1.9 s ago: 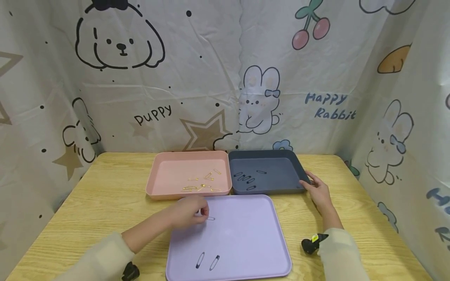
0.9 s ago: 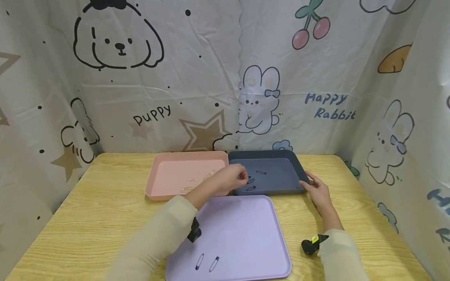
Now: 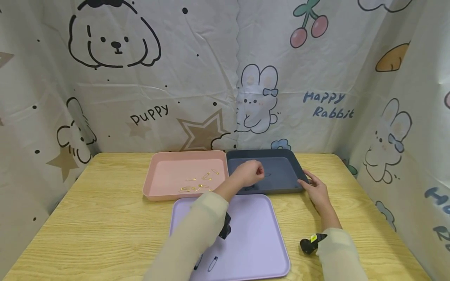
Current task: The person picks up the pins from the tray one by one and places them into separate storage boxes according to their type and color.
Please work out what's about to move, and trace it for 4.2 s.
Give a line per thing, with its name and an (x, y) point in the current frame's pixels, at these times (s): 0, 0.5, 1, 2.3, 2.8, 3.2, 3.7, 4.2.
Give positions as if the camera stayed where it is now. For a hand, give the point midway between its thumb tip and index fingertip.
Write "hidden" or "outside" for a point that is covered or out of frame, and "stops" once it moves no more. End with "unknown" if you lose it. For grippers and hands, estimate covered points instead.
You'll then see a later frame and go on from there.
black safety pin: (267, 175) (265, 177) (266, 178) (264, 184) stops
left hand: (261, 174) (259, 176) (261, 174) (240, 177) (232, 189) (224, 198) (213, 213) (204, 241)

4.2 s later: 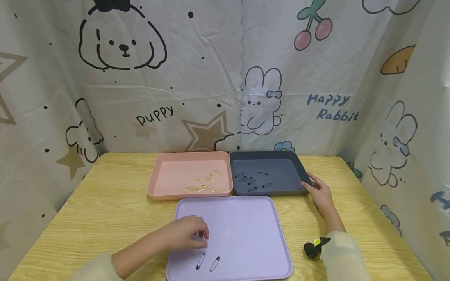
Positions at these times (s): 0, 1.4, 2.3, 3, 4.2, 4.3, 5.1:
black safety pin: (200, 261) (201, 258) (224, 195) (240, 163) (241, 168) stops
left hand: (206, 241) (195, 253) (217, 195) (234, 163) stops

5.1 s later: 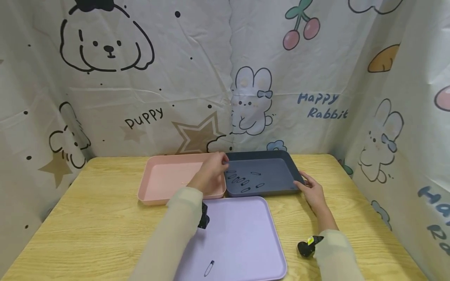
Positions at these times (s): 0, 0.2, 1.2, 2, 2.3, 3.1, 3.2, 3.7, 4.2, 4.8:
black safety pin: (209, 268) (209, 268) (209, 268) (209, 268) (209, 268) (209, 267) (208, 266) (207, 267) (210, 260) (229, 208)
left hand: (228, 163) (226, 164) (214, 176) (202, 206) (202, 227) (207, 267) (205, 265) (202, 263) (203, 256) (222, 208)

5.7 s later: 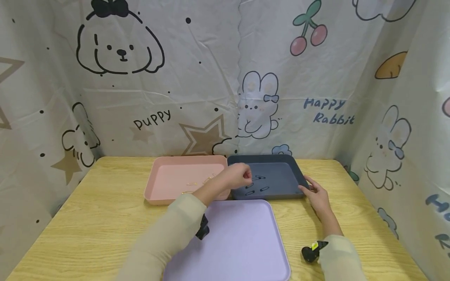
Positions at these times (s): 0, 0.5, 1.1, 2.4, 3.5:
left hand: (248, 179) (256, 177) (255, 178) (255, 174) (193, 165)

